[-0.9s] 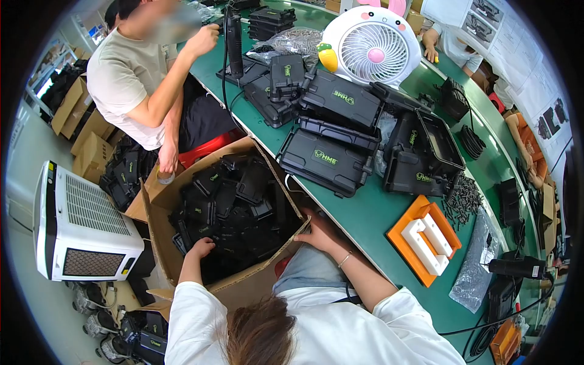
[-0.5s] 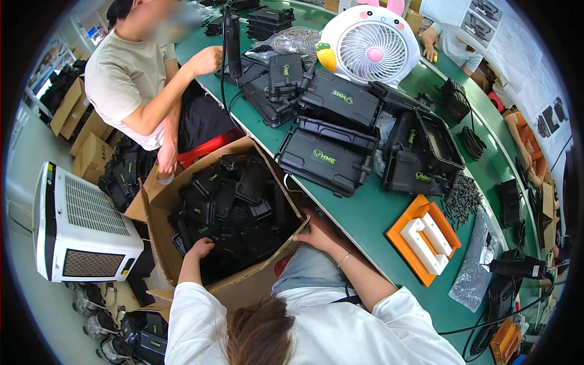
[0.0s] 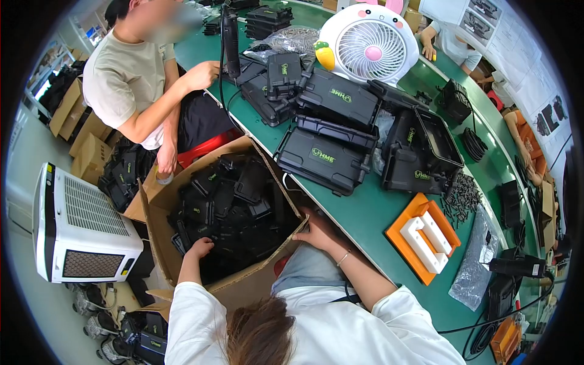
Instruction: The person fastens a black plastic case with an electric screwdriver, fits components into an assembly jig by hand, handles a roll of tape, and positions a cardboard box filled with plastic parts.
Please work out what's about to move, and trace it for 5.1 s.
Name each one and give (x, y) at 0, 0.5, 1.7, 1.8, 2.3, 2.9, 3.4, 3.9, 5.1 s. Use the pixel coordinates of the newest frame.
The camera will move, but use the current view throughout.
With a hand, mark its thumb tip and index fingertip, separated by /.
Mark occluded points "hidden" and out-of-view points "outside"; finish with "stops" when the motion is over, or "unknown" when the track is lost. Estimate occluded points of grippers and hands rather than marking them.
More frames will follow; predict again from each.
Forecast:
left hand: (213, 245)/(212, 242) (213, 245)/(212, 243) (210, 224)/(205, 212) (207, 210)/(201, 194) (215, 191)/(208, 178) (157, 212)/(146, 202) (161, 246)/(155, 247) (146, 251)/(144, 249) (143, 253)/(142, 249)
right hand: (294, 239)/(300, 209) (294, 239)/(299, 207) (294, 238)/(299, 208) (294, 237)/(298, 208) (294, 238)/(300, 208) (301, 232)/(301, 206) (289, 213)/(298, 207) stops

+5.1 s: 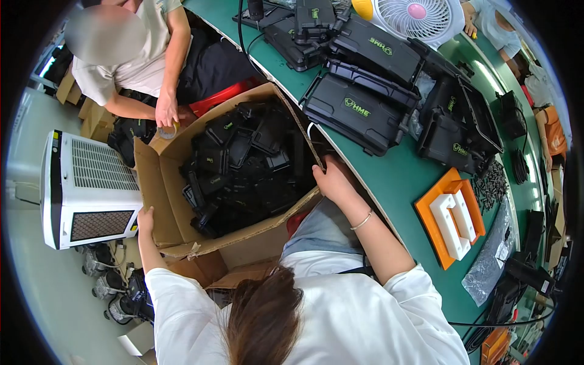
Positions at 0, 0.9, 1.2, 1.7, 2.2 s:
open cardboard box of black plastic parts: (235, 168) (234, 196) (233, 192) (234, 192) (238, 190)
left hand: (151, 207)/(150, 204) (159, 254)/(157, 245) (158, 248)/(156, 239) stops
right hand: (314, 166)/(324, 163) (319, 198)/(326, 192) stops

